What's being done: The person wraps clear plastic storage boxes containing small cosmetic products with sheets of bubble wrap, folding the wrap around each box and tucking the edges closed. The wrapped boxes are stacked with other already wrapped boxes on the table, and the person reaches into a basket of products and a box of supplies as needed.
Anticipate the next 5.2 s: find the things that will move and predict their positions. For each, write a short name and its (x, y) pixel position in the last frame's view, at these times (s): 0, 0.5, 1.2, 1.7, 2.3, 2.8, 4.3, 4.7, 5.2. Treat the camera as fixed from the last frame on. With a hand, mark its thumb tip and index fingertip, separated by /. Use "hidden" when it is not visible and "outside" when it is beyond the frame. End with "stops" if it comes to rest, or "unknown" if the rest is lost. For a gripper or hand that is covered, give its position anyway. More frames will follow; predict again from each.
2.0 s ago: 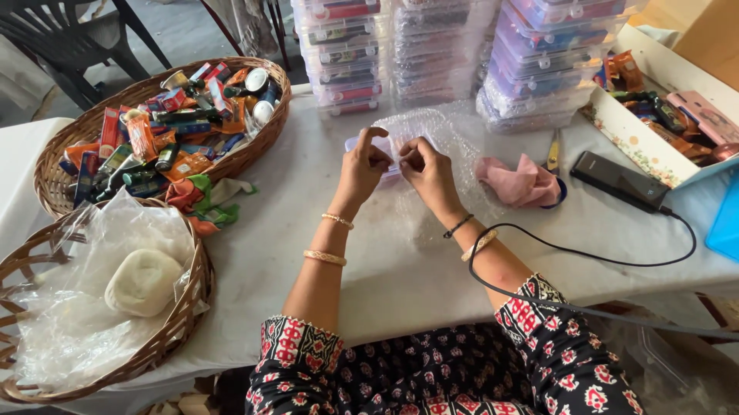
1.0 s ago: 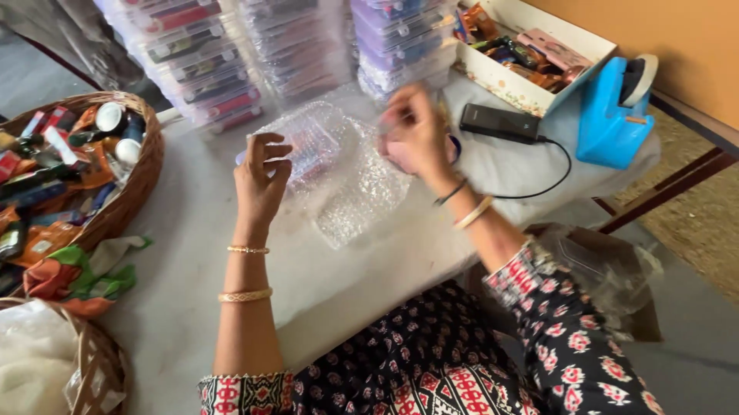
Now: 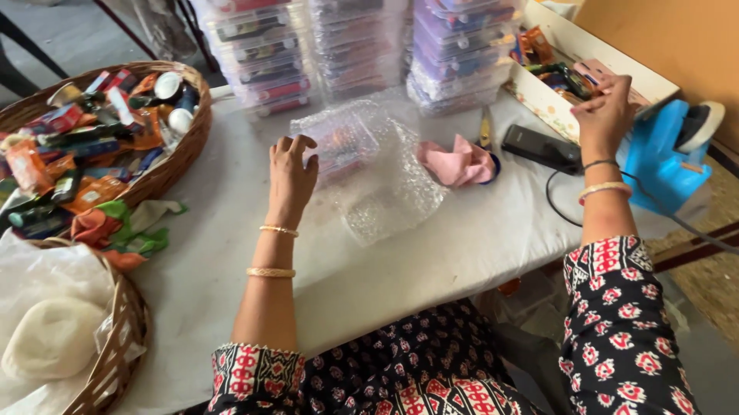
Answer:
clear plastic box of cosmetics: (331, 148) (320, 144) (317, 147) (319, 146) (317, 147) (316, 151) (317, 149) (315, 146) (333, 134)
sheet of bubble wrap: (375, 168) (375, 168) (375, 168) (375, 168) (375, 168) (375, 168) (339, 184) stops
left hand: (315, 158)/(312, 143) (321, 164)/(313, 137) (318, 164)/(312, 143) (317, 163)/(311, 141) (314, 162)/(309, 142) (302, 157)/(305, 141) (285, 172)/(256, 132) (285, 173)/(257, 131) (278, 174)/(252, 132)
right hand: (571, 106)/(600, 85) (568, 106)/(567, 95) (571, 104)/(589, 89) (577, 105)/(580, 93) (578, 102)/(584, 92) (566, 107)/(576, 86) (375, 135)/(364, 112) (364, 126)/(361, 122) (370, 123)/(375, 106)

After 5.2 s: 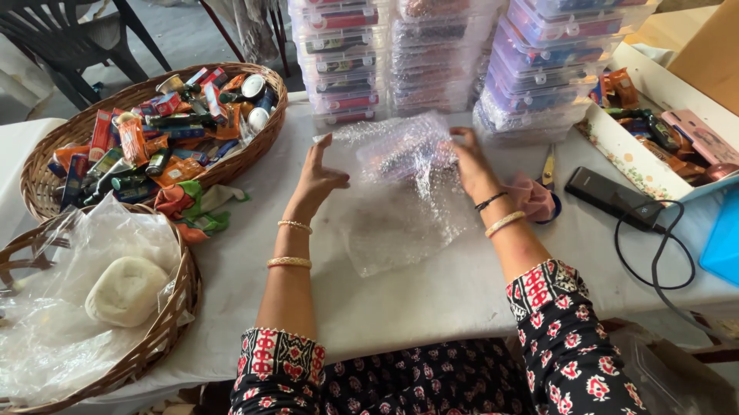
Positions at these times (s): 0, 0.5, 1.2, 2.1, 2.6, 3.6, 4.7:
clear plastic box of cosmetics: (404, 150) (495, 119) (404, 179) (397, 176) stops
left hand: (348, 178)/(333, 136) (355, 188)/(347, 154) (343, 177)/(343, 146) (364, 211)/(370, 158) (363, 214)/(369, 163) (363, 214)/(369, 165) (375, 204)/(366, 166)
right hand: (443, 145)/(451, 129) (505, 107)/(535, 89) (374, 220)/(363, 177) (421, 197)/(421, 152) (425, 192)/(422, 156) (425, 201)/(415, 166) (424, 197)/(417, 163)

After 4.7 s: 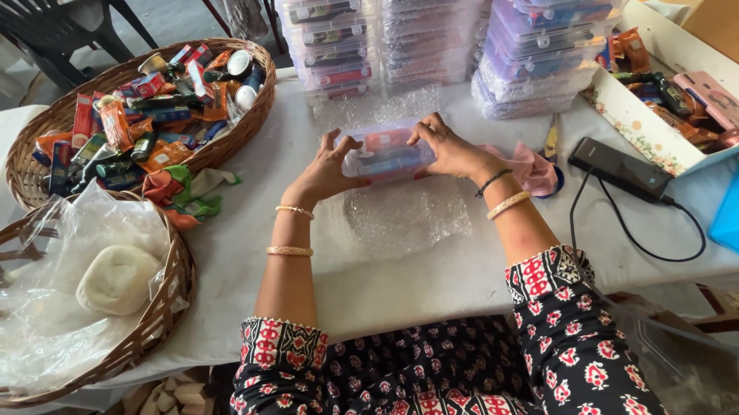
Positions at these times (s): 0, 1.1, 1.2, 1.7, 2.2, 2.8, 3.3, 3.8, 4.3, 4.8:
left hand: (368, 185)/(358, 145) (365, 194)/(363, 147) (365, 194)/(363, 147) (362, 171)/(349, 143) (339, 129)/(326, 118) (323, 140)/(329, 130) (347, 161)/(347, 156) (368, 193)/(359, 151) (362, 183)/(351, 147) (349, 164)/(324, 151)
right hand: (420, 176)/(412, 140) (418, 178)/(414, 145) (418, 178)/(413, 145) (421, 136)/(425, 130) (428, 132)/(438, 113) (425, 138)/(429, 118) (422, 131)/(421, 123) (426, 127)/(426, 122) (436, 121)/(436, 110) (419, 148)/(422, 141)

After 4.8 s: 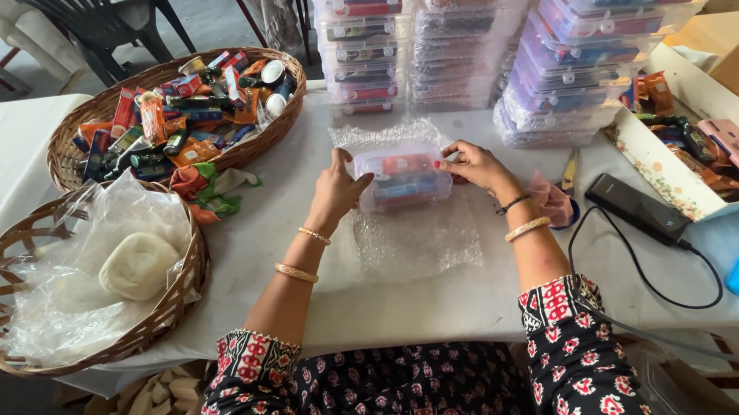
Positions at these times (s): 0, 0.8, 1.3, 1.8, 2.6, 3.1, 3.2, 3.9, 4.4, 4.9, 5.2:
clear plastic box of cosmetics: (402, 176) (402, 179) (402, 180) (400, 179) (407, 183) stops
sheet of bubble wrap: (409, 201) (409, 198) (409, 198) (409, 198) (411, 201) (411, 203) (411, 205) (415, 210) stops
left hand: (371, 174)/(347, 159) (372, 181)/(363, 160) (373, 183)/(366, 160) (374, 183)/(366, 161) (370, 142)/(364, 120) (376, 145)/(373, 132) (374, 151)/(374, 142) (381, 177)/(384, 160) (378, 181)/(405, 178) (382, 196)/(406, 184) (395, 211)/(403, 185)
right hand: (440, 164)/(444, 158) (439, 175)/(441, 153) (431, 190)/(431, 161) (433, 204)/(420, 180) (446, 154)/(456, 136) (443, 152)/(447, 133) (446, 153)/(450, 134) (459, 151)/(459, 128) (470, 155)/(462, 143) (460, 141)/(455, 132) (426, 190)/(420, 176)

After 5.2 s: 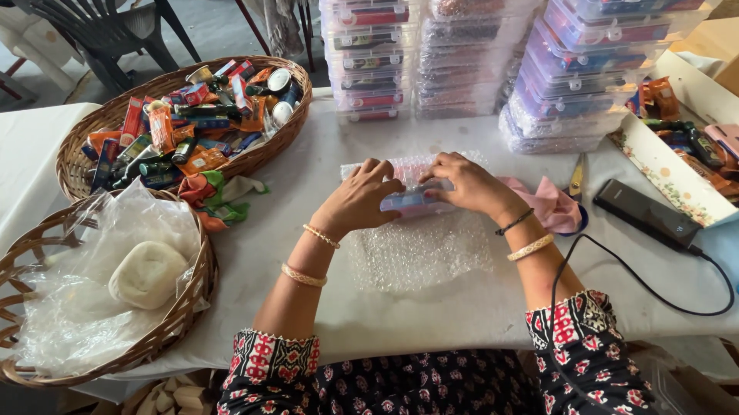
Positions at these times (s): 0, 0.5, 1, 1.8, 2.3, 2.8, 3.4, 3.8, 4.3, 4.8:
sheet of bubble wrap: (417, 219) (415, 220) (416, 222) (408, 201) (407, 195) (406, 193) (405, 192) (407, 191) (409, 191) (416, 186)
left hand: (396, 217)/(403, 191) (393, 216)/(411, 183) (394, 216)/(413, 186) (398, 212)/(413, 185) (374, 187)/(387, 173) (355, 184)/(358, 166) (345, 185)/(347, 178) (385, 176)/(393, 166) (403, 197)/(411, 179) (401, 200)/(409, 180)
right hand: (426, 196)/(420, 181) (425, 211)/(424, 183) (435, 311)/(413, 270) (439, 212)/(441, 205) (422, 169)/(431, 166) (424, 170)/(429, 162) (423, 168)/(427, 158) (423, 169)/(427, 157) (422, 169)/(428, 156) (482, 139)/(484, 142)

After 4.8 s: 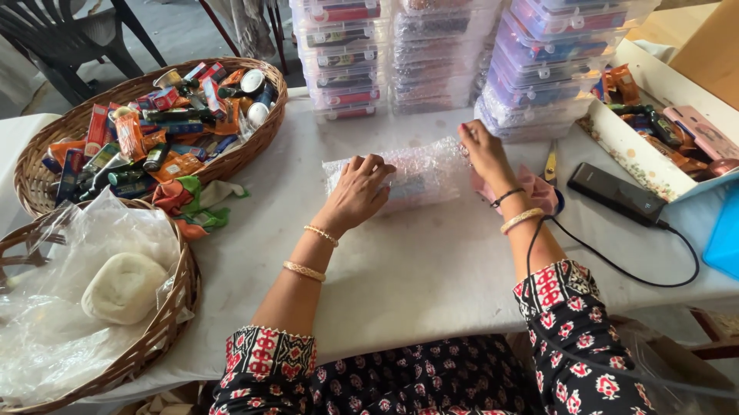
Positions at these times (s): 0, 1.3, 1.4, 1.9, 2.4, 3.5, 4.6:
sheet of bubble wrap: (398, 178) (404, 207) stops
left hand: (386, 190)/(392, 170) (367, 184)/(366, 171) (362, 174)/(361, 169) (356, 161)/(352, 161) (369, 172)/(365, 150) (413, 195)/(414, 161) (408, 202)/(411, 175)
right hand: (459, 129)/(461, 131) (442, 156)/(437, 146) (441, 148)/(441, 142) (437, 140)/(438, 139) (432, 149)/(429, 143) (423, 165)/(420, 157) (423, 173)/(401, 160)

